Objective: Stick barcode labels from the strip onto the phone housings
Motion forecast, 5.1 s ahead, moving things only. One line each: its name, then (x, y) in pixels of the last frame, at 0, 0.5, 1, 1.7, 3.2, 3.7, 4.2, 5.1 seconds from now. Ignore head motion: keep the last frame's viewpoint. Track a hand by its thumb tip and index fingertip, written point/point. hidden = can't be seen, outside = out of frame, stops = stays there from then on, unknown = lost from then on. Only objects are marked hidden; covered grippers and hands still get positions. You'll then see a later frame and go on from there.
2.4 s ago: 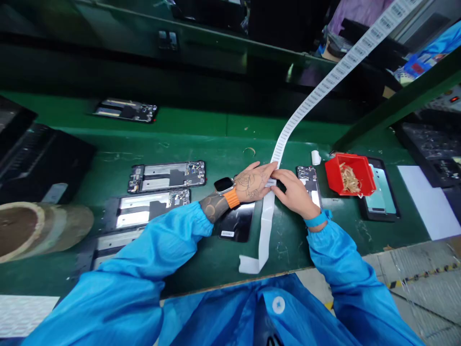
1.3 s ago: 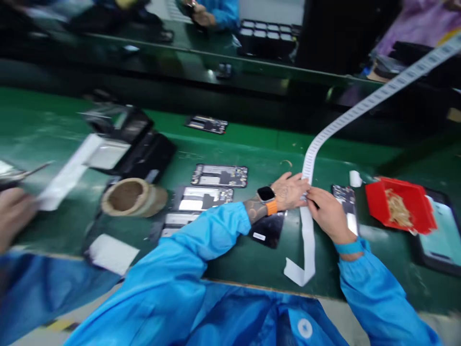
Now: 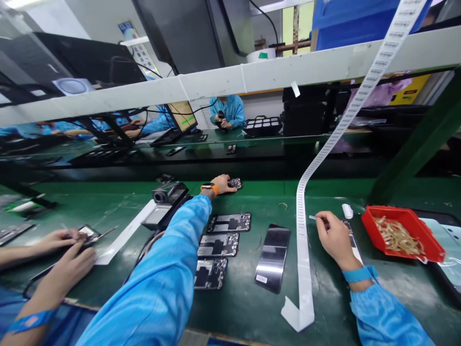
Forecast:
black phone housing: (232, 184) (229, 227) (229, 227) (226, 228) (256, 240) (254, 240) (258, 238) (262, 235)
small white barcode label: (313, 217) (305, 226) (252, 258) (254, 259) hidden hidden hidden hidden
left hand: (237, 183)/(231, 180) (232, 203)/(256, 207) (238, 211)/(260, 211) (233, 212)/(256, 213) (272, 256)/(274, 226) (273, 243)/(273, 229) (276, 245)/(276, 234) (274, 237)/(273, 232)
right hand: (317, 218)/(314, 219) (307, 224)/(313, 221) (255, 254)/(259, 252) (259, 250)/(264, 248) (277, 226)/(292, 246) (274, 231)/(289, 248) (275, 229)/(289, 249) (275, 233)/(287, 246)

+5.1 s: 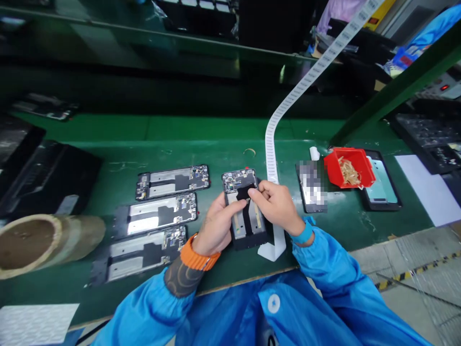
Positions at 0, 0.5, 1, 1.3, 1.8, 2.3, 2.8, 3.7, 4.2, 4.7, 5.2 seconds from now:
white barcode label strip: (271, 156) (271, 156) (271, 156) (271, 156) (271, 156) (271, 156) (271, 156) (268, 160) (262, 159) (264, 158) (260, 157)
black phone housing: (244, 208) (243, 207) (246, 212) (247, 213) (248, 215) (250, 217) (249, 217) (237, 205) (234, 204) stops
left hand: (253, 200)/(246, 191) (246, 200)/(243, 191) (250, 210)/(249, 193) (252, 206)/(250, 191) (252, 204)/(251, 192) (254, 208)/(253, 196) (258, 208)/(253, 197) (237, 205)/(240, 177) (233, 209)/(238, 178) (238, 196)/(236, 184) (234, 195)/(233, 183)
right hand: (250, 193)/(265, 204) (250, 195)/(260, 203) (251, 196)/(261, 200) (253, 194)/(267, 203) (252, 194)/(260, 199) (252, 191)/(257, 183) (252, 193)/(255, 183) (276, 185)/(270, 177) (276, 186)/(268, 182) (274, 182)/(266, 177) (271, 183)/(265, 179)

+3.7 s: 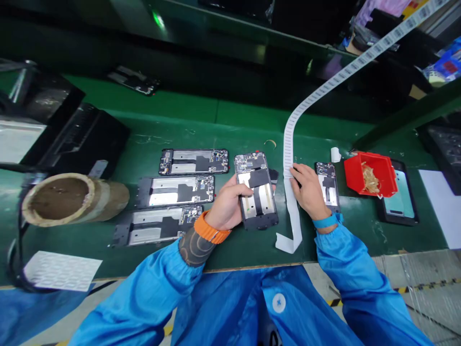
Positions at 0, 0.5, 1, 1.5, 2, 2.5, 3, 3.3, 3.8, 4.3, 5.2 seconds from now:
white barcode label strip: (288, 151) (282, 149) (284, 148) (280, 147) (283, 154) (282, 154) (283, 153) (282, 153) (282, 153) (282, 156) (268, 171)
black phone housing: (256, 190) (255, 189) (253, 189) (251, 187) (252, 186) (249, 186) (250, 183) (251, 185) (250, 184) (252, 183) (246, 183)
small white barcode label: hidden hidden hidden hidden hidden hidden hidden (284, 171) (283, 173) (283, 172) (292, 176)
left hand: (258, 191)/(261, 163) (256, 193)/(261, 164) (262, 181)/(258, 169) (257, 180)/(255, 168) (252, 172)/(262, 166) (247, 167)/(258, 164) (246, 167)/(257, 161) (246, 167)/(260, 163) (238, 162)/(256, 158) (235, 158)/(253, 154) (230, 157)/(248, 155)
right hand: (292, 177)/(286, 169) (292, 178)/(284, 173) (291, 175)/(283, 169) (288, 175)/(282, 170) (288, 177)/(284, 176) (289, 178)/(284, 176) (289, 178)/(285, 175) (290, 178)/(286, 177) (287, 181)/(283, 179) (286, 179)/(283, 173) (292, 179)/(298, 176)

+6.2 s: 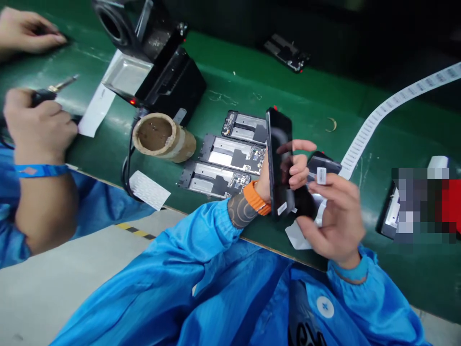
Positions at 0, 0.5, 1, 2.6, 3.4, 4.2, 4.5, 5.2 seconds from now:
black phone housing: (281, 163) (314, 151) (332, 168) hidden hidden hidden hidden hidden
black phone housing: (286, 52) (286, 52) (286, 52) (286, 52) (338, 68) (319, 158) (317, 156) (307, 155)
small white barcode label: (321, 176) hidden hidden hidden hidden (304, 196) (296, 198) (295, 195)
left hand: (290, 138)/(310, 144) (276, 125)/(304, 128) (301, 135)/(307, 142) unknown
right hand: (297, 212)/(313, 191) (341, 177)/(332, 175) (373, 173)/(360, 166) unknown

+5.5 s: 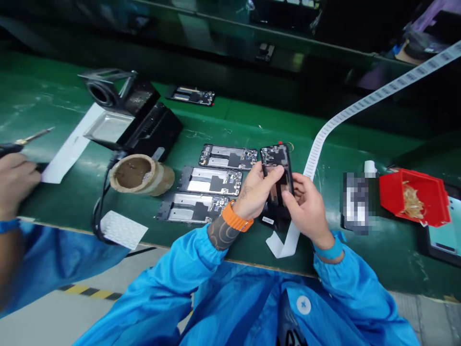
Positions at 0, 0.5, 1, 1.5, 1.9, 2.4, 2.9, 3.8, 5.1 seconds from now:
black phone housing: (278, 181) (287, 193) (287, 199) (284, 196) (287, 203) (288, 200) (290, 203) (281, 197) (283, 195)
left hand: (286, 165)/(278, 165) (290, 186)/(293, 171) (292, 204)/(297, 177) (287, 200)/(291, 177) (297, 194)/(295, 183) (286, 203)/(292, 181) (293, 202)/(296, 183) (289, 178)/(287, 175) (283, 171)/(293, 170)
right hand: (282, 192)/(287, 175) (294, 183)/(306, 193) (300, 178)/(307, 199) (292, 190)/(300, 195) (301, 182)/(309, 203) (295, 184)/(297, 194) (300, 181)/(304, 202) (293, 191)/(287, 187) (299, 188)/(293, 183)

